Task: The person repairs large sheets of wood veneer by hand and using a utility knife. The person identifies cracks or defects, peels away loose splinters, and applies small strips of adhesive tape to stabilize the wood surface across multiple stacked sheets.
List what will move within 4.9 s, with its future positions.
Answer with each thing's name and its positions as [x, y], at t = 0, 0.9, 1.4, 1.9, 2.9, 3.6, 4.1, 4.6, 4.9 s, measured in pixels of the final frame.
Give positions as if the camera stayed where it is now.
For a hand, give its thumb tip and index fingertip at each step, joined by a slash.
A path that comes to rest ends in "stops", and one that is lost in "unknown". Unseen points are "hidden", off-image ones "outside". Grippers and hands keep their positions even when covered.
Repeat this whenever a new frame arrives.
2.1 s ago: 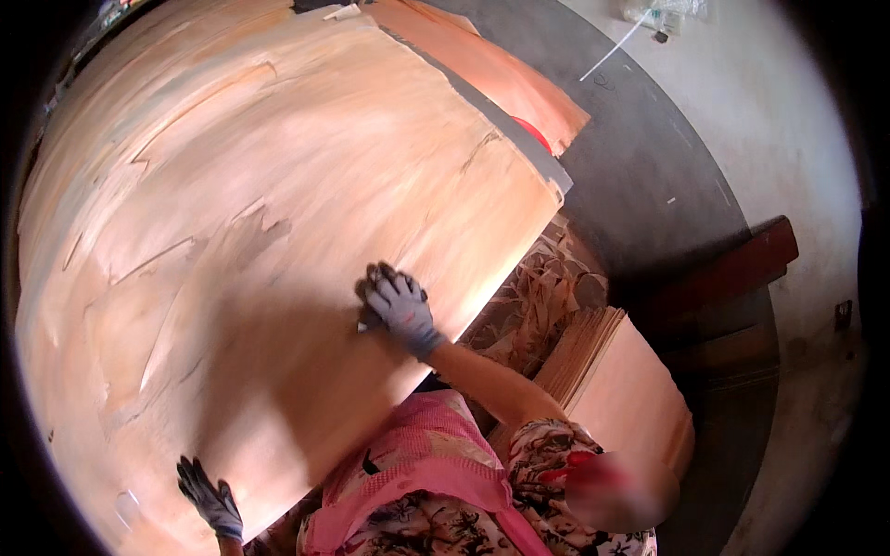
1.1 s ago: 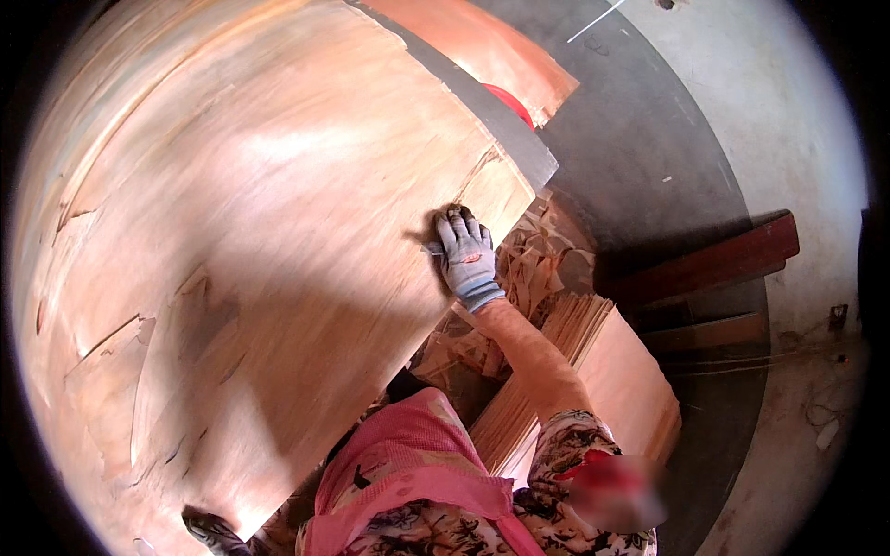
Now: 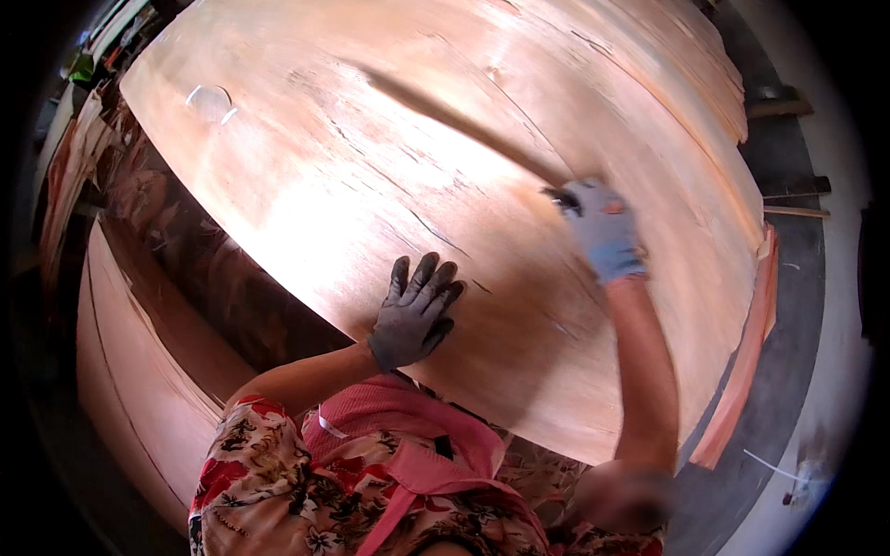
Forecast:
black utility knife: [562, 199] [616, 305] [622, 277] [541, 289] [575, 233] [581, 238] [583, 268] [529, 315] [511, 296]
small veneer patch piece: [480, 118] [624, 241] [617, 225] [512, 203] [500, 247] [508, 228] [500, 239] [494, 220] [465, 218]
left hand: [449, 326]/[461, 284] [435, 312]/[448, 272] [458, 404]/[468, 368] [442, 402]/[444, 366] [423, 393]/[420, 359] [461, 387]/[469, 359] [501, 372]/[517, 346] [448, 292]/[462, 253] [443, 241]/[450, 215]
right hand: [566, 203]/[569, 193] [616, 302]/[622, 290] [630, 279]/[630, 269] [555, 281]/[549, 273] [585, 233]/[580, 225] [571, 255]/[568, 239] [592, 252]/[591, 239] [544, 305]/[533, 296] [529, 282]/[517, 274]

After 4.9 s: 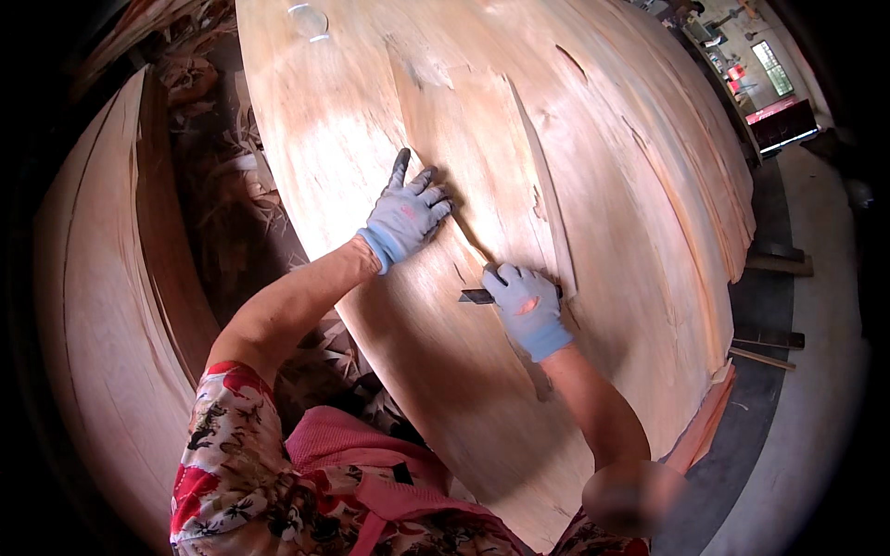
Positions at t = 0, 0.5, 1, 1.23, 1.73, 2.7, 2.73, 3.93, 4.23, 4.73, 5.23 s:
black utility knife: [477, 296] [480, 288] [478, 311] [547, 266] [552, 262] [472, 258] [470, 258] [469, 230] [450, 218] [443, 216] [439, 218]
small veneer patch piece: [480, 174] [477, 178] [499, 200] [485, 218] [489, 219] [485, 179] [482, 176] [474, 169] [464, 157] [459, 131] [459, 131]
left hand: [439, 220]/[456, 199] [425, 215]/[435, 200] [424, 211]/[438, 198] [420, 211]/[440, 197] [416, 211]/[438, 200] [436, 195]/[449, 186] [431, 196]/[445, 187] [418, 197]/[429, 186] [420, 196]/[424, 185] [391, 139]/[389, 110] [386, 97]/[385, 72]
right hand: [498, 289]/[490, 278] [503, 282]/[494, 266] [495, 301]/[481, 283] [532, 279]/[523, 270] [537, 274]/[535, 268] [481, 260]/[481, 237] [481, 260]/[479, 236] [470, 233]/[469, 210] [459, 215]/[451, 193] stops

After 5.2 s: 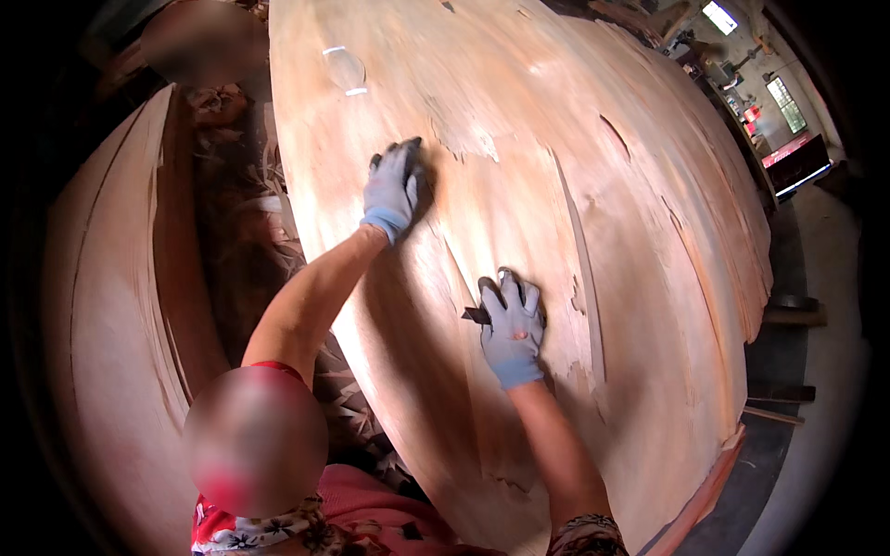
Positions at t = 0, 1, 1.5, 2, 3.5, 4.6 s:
black utility knife: [476, 316] [467, 312] [492, 231] [482, 230] [456, 242] [502, 399]
left hand: [426, 175]/[426, 145] [455, 200]/[446, 152] [455, 200]/[444, 153] [453, 198]/[446, 150] [442, 188]/[447, 160] [505, 253]/[500, 227]
right hand: [493, 313]/[488, 285] [481, 307]/[475, 278] [482, 239]/[476, 247] [477, 245]/[479, 232] [470, 276]/[463, 237] [519, 430]/[506, 392]

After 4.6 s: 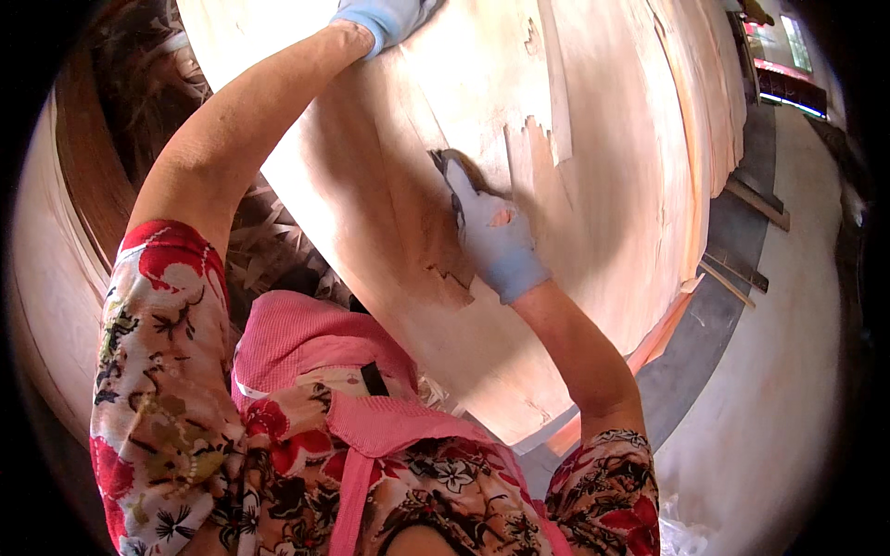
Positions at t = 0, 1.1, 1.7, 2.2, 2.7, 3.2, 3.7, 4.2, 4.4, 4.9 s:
black utility knife: [442, 167] outside outside [490, 22] [490, 174] [537, 245] [516, 75] [704, 229] [723, 239] [484, 72]
jagged veneer offcut: hidden hidden hidden hidden hidden [526, 72] [526, 72] [622, 144] [642, 159] [625, 156]
left hand: outside [460, 19]/outside [461, 19]/outside [459, 16]/outside [460, 12]/outside [455, 8]/outside unknown
right hand: [466, 208]/[447, 157] outside outside [503, 64]/[492, 29] [492, 226]/[493, 174] [527, 272]/[539, 225] [500, 105]/[523, 99] [686, 236]/[696, 237] [709, 232]/[714, 232] [482, 60]/[483, 73]

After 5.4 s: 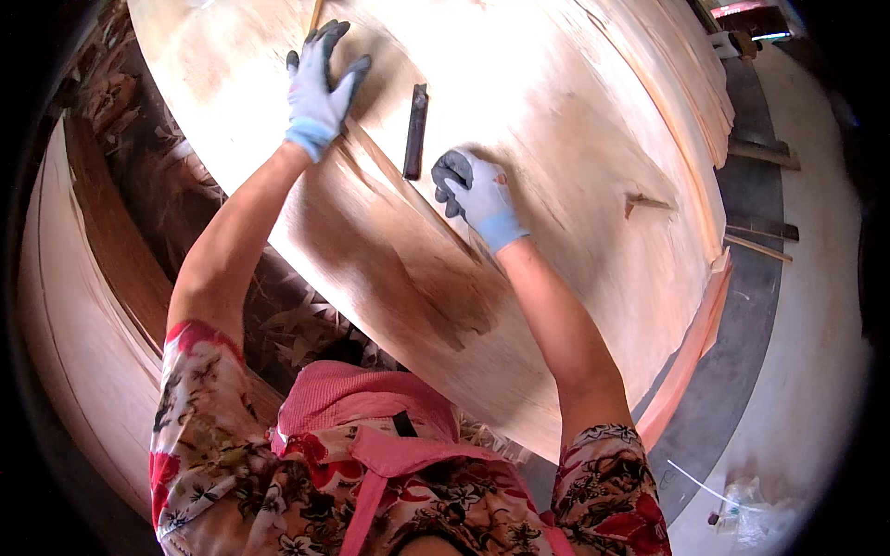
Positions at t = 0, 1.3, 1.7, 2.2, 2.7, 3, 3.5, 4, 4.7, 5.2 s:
white adhesive tape strip: hidden [301, 452] [303, 429] [270, 345] [204, 135] [249, 78] [268, 77] [150, 145] [329, 178] [339, 170]
left hand: [368, 68]/[349, 29] [279, 415]/[281, 391] [299, 440]/[313, 430] [236, 281]/[248, 282] [210, 92]/[231, 87] [284, 21]/[301, 20] [299, 23]/[314, 31] [144, 70]/[145, 63] [344, 147]/[359, 131] [328, 177]/[339, 164]
right hand: [442, 182]/[439, 168] [444, 159]/[442, 160] [494, 168]/[482, 152] [479, 166]/[473, 145] [343, 40]/[345, 24] [331, 47]/[333, 25] [329, 47]/[315, 26] [332, 35]/[317, 20] [375, 180]/[368, 157] [374, 185]/[358, 151]

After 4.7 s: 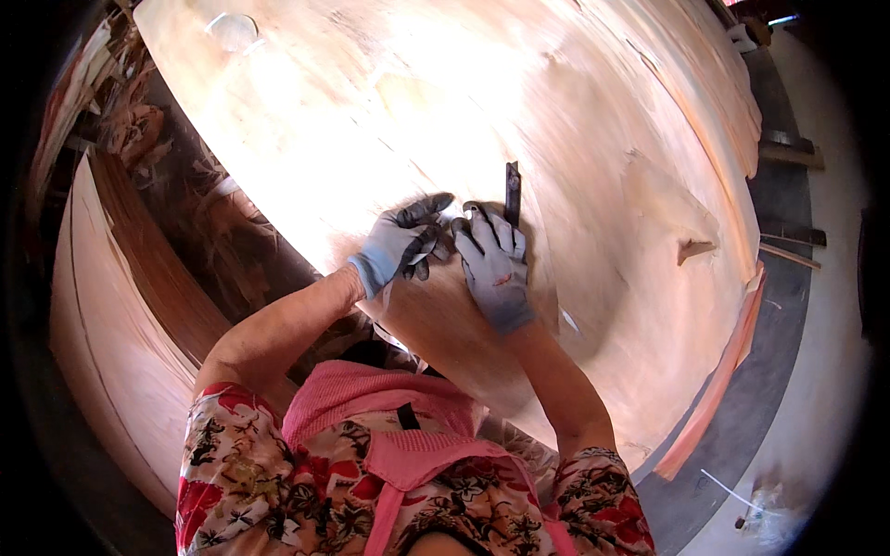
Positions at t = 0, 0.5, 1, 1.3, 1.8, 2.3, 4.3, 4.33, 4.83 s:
white adhesive tape strip: [424, 250] [433, 242] [399, 173] [401, 173] [368, 251] [374, 205] [491, 290] [501, 284] [470, 307]
left hand: [441, 225]/[449, 203] [427, 254]/[431, 235] [397, 177]/[400, 181] [395, 179]/[396, 180] [369, 194]/[410, 223] [353, 212]/[360, 198] [516, 275]/[503, 286] [512, 283]/[498, 290] [443, 332]/[452, 318]
right hand: [467, 251]/[458, 228] [464, 254]/[448, 221] [460, 248]/[445, 218] [444, 206]/[427, 160] [431, 194]/[415, 156] [427, 202]/[403, 175] [528, 295]/[530, 261] [529, 295]/[530, 261] [579, 295]/[585, 270]

